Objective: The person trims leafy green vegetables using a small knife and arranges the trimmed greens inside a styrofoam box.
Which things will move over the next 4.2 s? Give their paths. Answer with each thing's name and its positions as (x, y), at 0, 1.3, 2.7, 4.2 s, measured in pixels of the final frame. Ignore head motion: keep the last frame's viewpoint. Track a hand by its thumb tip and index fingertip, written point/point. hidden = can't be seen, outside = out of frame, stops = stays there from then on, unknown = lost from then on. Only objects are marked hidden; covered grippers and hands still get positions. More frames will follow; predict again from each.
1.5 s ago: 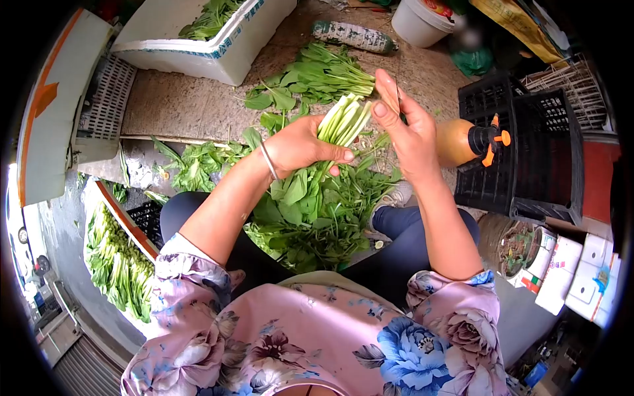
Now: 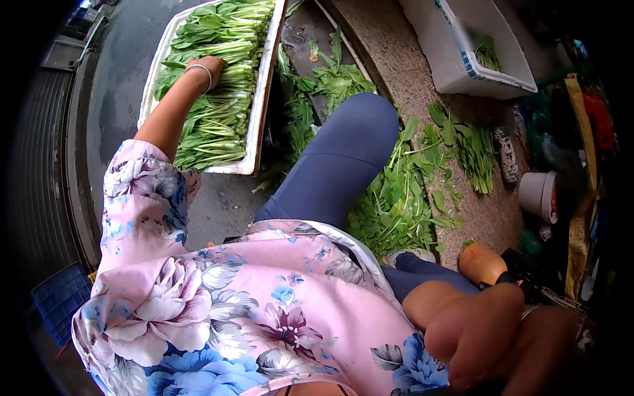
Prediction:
small knife with green handle: hidden hidden (480, 187) (506, 252)
bunch of leafy greens: (210, 75) (209, 89) hidden hidden
bunch of leafy greens: (470, 158) (470, 158) (472, 162) (475, 201)
left hand: (211, 76)/(223, 71) (201, 29)/(197, 25) (440, 183)/(450, 175) (484, 218)/(490, 215)

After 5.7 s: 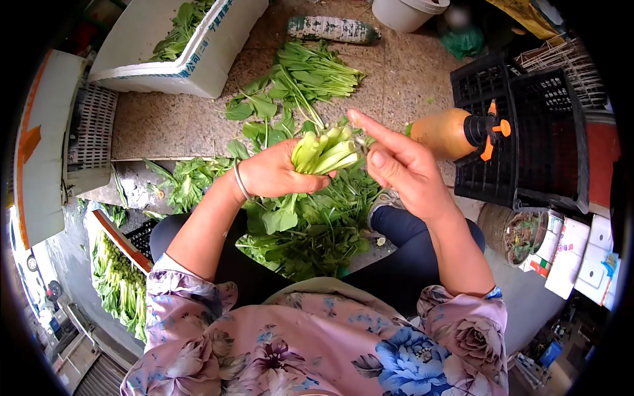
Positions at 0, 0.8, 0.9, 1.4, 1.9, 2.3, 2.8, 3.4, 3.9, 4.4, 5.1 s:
small knife with green handle: (369, 148) (356, 172) (357, 164) (356, 168) (361, 160) (349, 173) (347, 151) (338, 145) (349, 136) hidden hidden
bunch of leafy greens: (302, 173) (295, 194) (296, 193) (294, 186) (295, 184) (296, 184) (296, 165) (299, 161) (318, 162) (329, 159) (124, 310)
left hand: (325, 186)/(340, 166) (312, 225)/(328, 209) (314, 222)/(331, 206) (314, 211)/(330, 193) (313, 206)/(328, 189) (314, 206)/(326, 192) (325, 169)/(334, 154) (322, 159)/(327, 137) (327, 161)/(332, 135) (337, 176)/(345, 156) (130, 305)/(116, 299)
right hand: (375, 147)/(360, 114) (358, 183)/(340, 164) (361, 167)/(346, 147) (360, 176)/(342, 148) (362, 161)/(350, 135) (356, 179)/(337, 151) (352, 164)/(342, 124) (344, 155)/(335, 123) (355, 147)/(349, 121) (384, 151)/(381, 120) (334, 116)/(333, 93)

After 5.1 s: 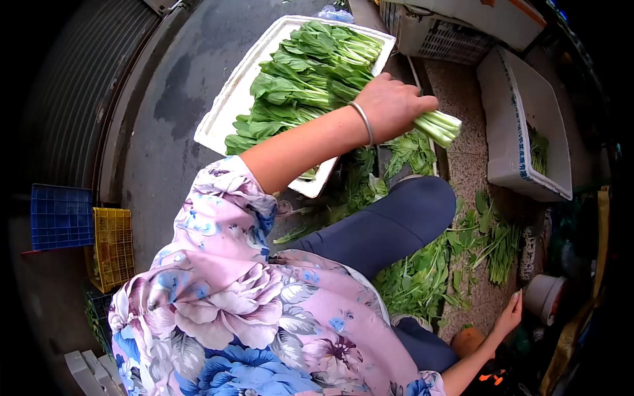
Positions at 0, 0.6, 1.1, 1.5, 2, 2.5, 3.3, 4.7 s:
small knife with green handle: hidden hidden hidden hidden (482, 285) (481, 271) (514, 288) (503, 276)
bunch of leafy greens: (396, 109) (297, 104) (323, 81) (323, 81) (323, 81) (323, 81) hidden hidden
single leafy green stalk: (488, 253) (488, 253) (488, 253) (488, 253) (488, 253) (491, 250) (513, 259) (507, 250)
left hand: (407, 124)/(424, 110) (319, 126)/(323, 85) (353, 55)/(351, 46) (311, 57)/(324, 54) (536, 255)/(538, 247) (500, 256)/(505, 251) (523, 273)/(516, 274) (513, 260)/(511, 254)
right hand: (517, 295)/(522, 290) (498, 283)/(500, 280) (477, 304)/(478, 304) (463, 300)/(464, 308) (478, 282)/(475, 285) (481, 265)/(478, 268) (527, 286)/(525, 269) (498, 276)/(504, 278)

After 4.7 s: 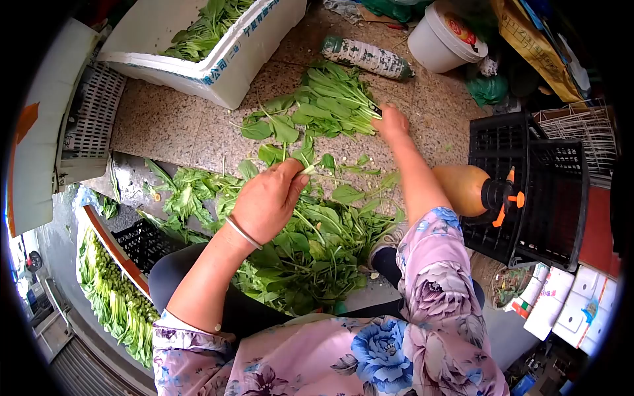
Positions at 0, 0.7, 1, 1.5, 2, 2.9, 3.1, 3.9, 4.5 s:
small knife with green handle: (377, 111) (388, 140) (379, 139) (409, 132) (414, 258) (414, 263) (411, 258) (400, 239) (417, 269)
single leafy green stalk: (287, 178) (276, 185) (272, 191) (231, 256) hidden hidden hidden hidden hidden
bunch of leafy greens: (345, 101) (345, 99) (344, 97) (338, 105) (316, 231) (334, 254) (330, 253) (333, 239) (333, 234)
left hand: (305, 178)/(297, 174) (301, 184)/(294, 181) (302, 185)/(295, 183) (323, 192)/(324, 160) (346, 244)/(362, 211) (369, 274)/(382, 237) (361, 274)/(375, 242) (368, 250)/(367, 225) (366, 251)/(364, 228)
right hand: (373, 122)/(381, 108) (364, 119)/(372, 114) (365, 113)/(377, 113) (377, 117)/(383, 114) (396, 234)/(375, 239) (400, 277)/(401, 216) (399, 274)/(400, 222) (398, 255)/(396, 214) (412, 244)/(393, 198)

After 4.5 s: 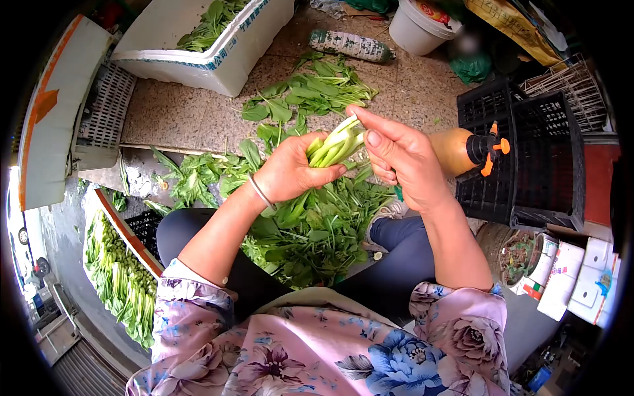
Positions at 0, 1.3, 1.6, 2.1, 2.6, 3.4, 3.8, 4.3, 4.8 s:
small knife with green handle: (386, 170) (376, 178) (379, 178) (371, 180) (367, 178) (376, 146) (391, 112) (384, 127) (401, 150)
bunch of leafy greens: (315, 168) (311, 153) (307, 154) (282, 138) (265, 139) (291, 156) (307, 163) (345, 176) (346, 188)
left hand: (343, 173)/(340, 155) (344, 157)/(336, 112) (342, 157)/(331, 108) (309, 140)/(308, 89) (301, 134)/(309, 91) (329, 152)/(317, 107) (354, 155)/(331, 113) (329, 123)/(324, 95) (386, 209)/(349, 99)
right hand: (369, 135)/(354, 112) (359, 137)/(347, 115) (360, 138)/(344, 121) (350, 136)/(343, 114) (348, 133)/(340, 116) (363, 113)/(372, 95) (363, 100)/(362, 97) (347, 120)/(340, 99) (370, 111)/(376, 113)

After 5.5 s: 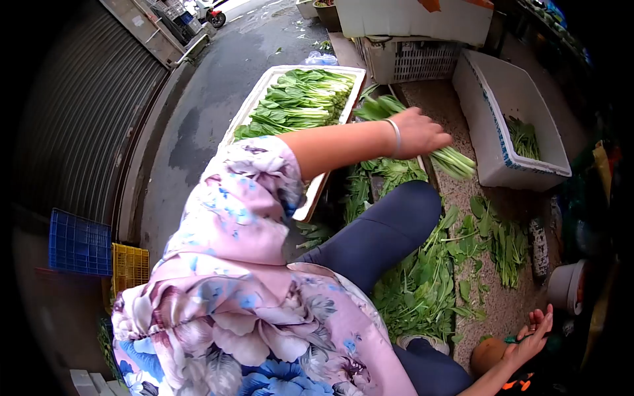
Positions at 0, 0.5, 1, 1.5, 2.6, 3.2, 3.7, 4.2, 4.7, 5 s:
small knife with green handle: (517, 338) (507, 328) (498, 319) (512, 291) (530, 306) (524, 314) (538, 307) (529, 325) (542, 300) (542, 300)
bunch of leafy greens: (416, 134) (293, 126) (310, 114) stops
bunch of leafy greens: (508, 252) (508, 252) (508, 252) (508, 252) (538, 259) (504, 271) (505, 276) (512, 272) stops
left hand: (424, 144)/(437, 142) (273, 123)/(298, 109) (479, 228)/(508, 216) (478, 271)/(497, 264) (478, 277)/(498, 267) (510, 282)/(519, 278) (528, 293)/(522, 294) (542, 281)/(538, 282) (536, 288)/(531, 289) (533, 290)/(527, 292)
right hand: (552, 315)/(552, 303) (523, 314)/(523, 309) (492, 317)/(496, 313) (505, 290)/(507, 292) (533, 290)/(528, 296) (533, 293)/(520, 291) (535, 288)/(537, 282) (553, 304)/(541, 293) (542, 303)/(550, 289) (540, 304)/(548, 289)

